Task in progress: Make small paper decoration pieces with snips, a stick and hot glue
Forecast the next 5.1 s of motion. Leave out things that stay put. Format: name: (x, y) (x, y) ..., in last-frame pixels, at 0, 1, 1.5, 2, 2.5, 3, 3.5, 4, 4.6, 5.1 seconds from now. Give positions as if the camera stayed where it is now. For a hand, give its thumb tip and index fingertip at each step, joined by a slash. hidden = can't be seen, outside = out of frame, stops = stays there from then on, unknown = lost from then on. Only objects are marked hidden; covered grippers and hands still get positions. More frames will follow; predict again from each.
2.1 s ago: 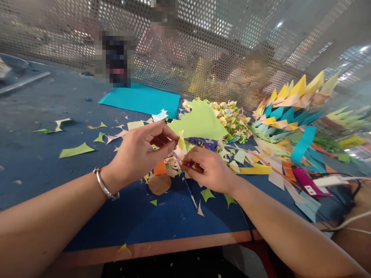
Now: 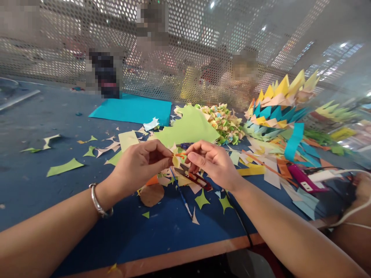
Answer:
small yellow paper flower: (177, 157) (180, 161) (177, 154) (183, 153) (219, 116) hidden hidden hidden hidden hidden
pale yellow paper rectangle: (128, 141) (128, 141) (128, 141) (128, 141) (128, 141) (128, 141) (128, 141) (128, 141) (116, 138) (186, 169)
left hand: (173, 161)/(170, 159) (173, 165)/(175, 170) (167, 156)/(169, 159) (173, 162)/(174, 165) (166, 156)/(168, 159) (148, 146)/(147, 149) (148, 156)/(145, 152) (137, 155)/(133, 140) (131, 138)/(128, 137) (176, 170)/(189, 164)
right hand: (188, 157)/(187, 158) (182, 165)/(185, 168) (182, 162)/(185, 162) (190, 157)/(191, 160) (219, 114)/(221, 121) (211, 142)/(215, 148) (203, 153)/(212, 159) (203, 153)/(211, 160) (204, 153)/(210, 159) (193, 163)/(194, 169)

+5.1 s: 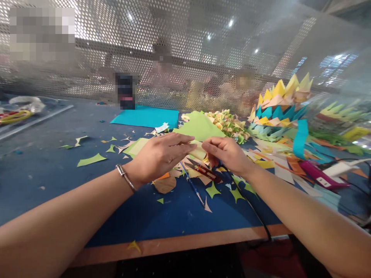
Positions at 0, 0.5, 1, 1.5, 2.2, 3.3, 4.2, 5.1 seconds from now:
pale yellow paper rectangle: (197, 151) (191, 155) (165, 126) (159, 123) (166, 129) (174, 130) (175, 153) (173, 155)
large brown cardboard disc: (165, 184) (165, 184) (165, 184) (165, 184) (165, 184) (181, 146) (180, 147) (180, 149)
small brown cardboard disc: (170, 157) (170, 157) (170, 157) (169, 156) (180, 154) (181, 163) stops
left hand: (188, 152)/(199, 148) (188, 151)/(184, 154) (166, 127)/(164, 131) (163, 126)/(159, 127) (171, 134)/(176, 132) (172, 138)/(175, 137) (174, 140)/(176, 146) (179, 148)/(181, 152)
right hand: (202, 146)/(203, 156) (199, 148)/(202, 153) (172, 161)/(174, 157) (169, 161)/(171, 153) (178, 163)/(182, 153) (178, 157)/(187, 144) (183, 156)/(182, 141) (184, 157)/(180, 141)

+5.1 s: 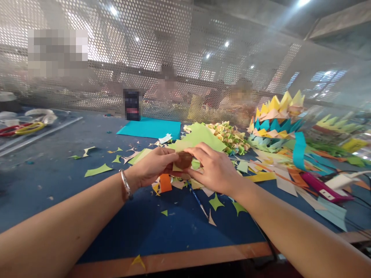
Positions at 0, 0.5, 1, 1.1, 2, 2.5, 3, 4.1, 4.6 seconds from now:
pale yellow paper rectangle: (179, 166) (177, 166) (178, 167) (178, 166) (192, 144) (179, 134) (185, 136) (181, 129) (185, 133)
large brown cardboard disc: (184, 160) (183, 160) (182, 162) (182, 160) (189, 154) (176, 143) (182, 147) (182, 141) (185, 145)
red-handled thread snips: (206, 183) (206, 183) (206, 183) (206, 183) (206, 183) (200, 177) (198, 168) (199, 152) (199, 147)
left hand: (184, 159)/(186, 163) (185, 153)/(187, 160) (189, 160)/(188, 167) (190, 159)/(191, 165) (191, 158)/(194, 157) (181, 143)/(182, 143) (186, 147)/(186, 149) (185, 143)/(186, 141) (188, 148)/(189, 146)
right hand: (189, 168)/(185, 152) (188, 168)/(184, 153) (188, 169)/(182, 153) (189, 167)/(183, 151) (194, 153)/(201, 156) (202, 179)/(208, 182) (201, 164)/(206, 167) (199, 140)/(199, 157) (200, 139)/(199, 156)

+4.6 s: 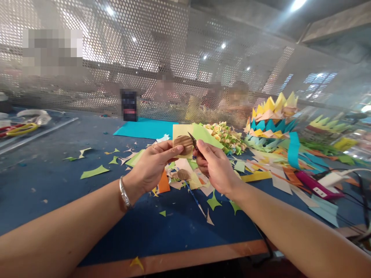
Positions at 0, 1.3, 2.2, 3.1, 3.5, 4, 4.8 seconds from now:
left hand: (186, 148)/(187, 146) (182, 145)/(186, 144) (182, 147)/(184, 149) (184, 148)/(184, 150) (183, 149)/(182, 151) (183, 149)/(182, 151) (183, 152)/(186, 154)
right hand: (197, 139)/(197, 157) (196, 142)/(201, 159) (195, 144)/(202, 160) (194, 143)/(201, 159) (194, 143)/(201, 159) (194, 144)/(203, 160) (193, 146)/(201, 161)

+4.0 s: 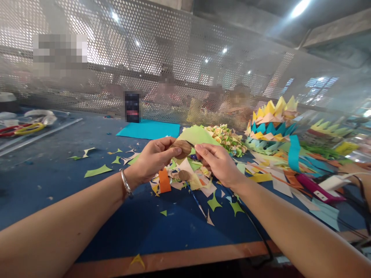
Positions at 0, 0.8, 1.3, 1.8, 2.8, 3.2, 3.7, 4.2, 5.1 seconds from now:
pale yellow paper rectangle: (185, 137) (185, 142) (185, 143) (187, 143) (183, 135) (179, 142) stops
large brown cardboard disc: (181, 149) (181, 151) (181, 152) (184, 153) (175, 143) (180, 150) (180, 149) (179, 149) (182, 152)
left hand: (185, 150)/(184, 152) (184, 153)/(187, 155) (186, 154)/(188, 154) (188, 155)/(190, 155) (184, 144)/(184, 144) (188, 151)/(191, 153) (188, 152)/(189, 158) (188, 152)/(184, 159) (190, 156)/(187, 159)
right hand: (195, 145)/(203, 161) (195, 147)/(202, 162) (189, 154)/(195, 157) (190, 153)/(196, 157) (197, 146)/(197, 162) (196, 146)/(200, 164) (195, 147)/(204, 164) (196, 147)/(208, 162) (195, 148)/(209, 163)

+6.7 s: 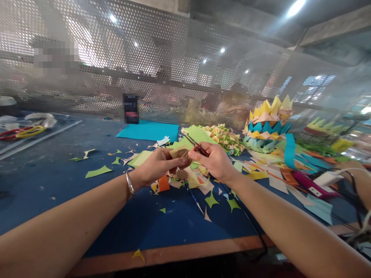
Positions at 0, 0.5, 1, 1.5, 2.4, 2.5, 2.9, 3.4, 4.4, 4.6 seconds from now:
pale yellow paper rectangle: (177, 151) (180, 143) (172, 134) (178, 144) (177, 142) (177, 143) (178, 144) (176, 142) (181, 148) (181, 148)
large brown cardboard disc: (181, 158) (180, 151) (173, 142) (180, 150) (180, 150) (179, 150) (180, 152) (178, 151) (180, 153) (180, 153)
left hand: (190, 161)/(187, 168) (186, 151)/(186, 153) (180, 144)/(181, 144) (187, 152)/(189, 153) (186, 151)/(187, 152) (185, 151)/(186, 152) (186, 153)/(187, 154) (185, 153)/(185, 153) (187, 158)/(189, 158) (187, 158)/(188, 160)
right hand: (187, 155)/(193, 158) (192, 147)/(197, 156) (194, 143)/(197, 160) (193, 145)/(200, 162) (193, 145)/(204, 161) (193, 145)/(204, 161) (192, 147)/(205, 162) (193, 147)/(204, 162) (191, 149)/(205, 163) (190, 149)/(205, 163)

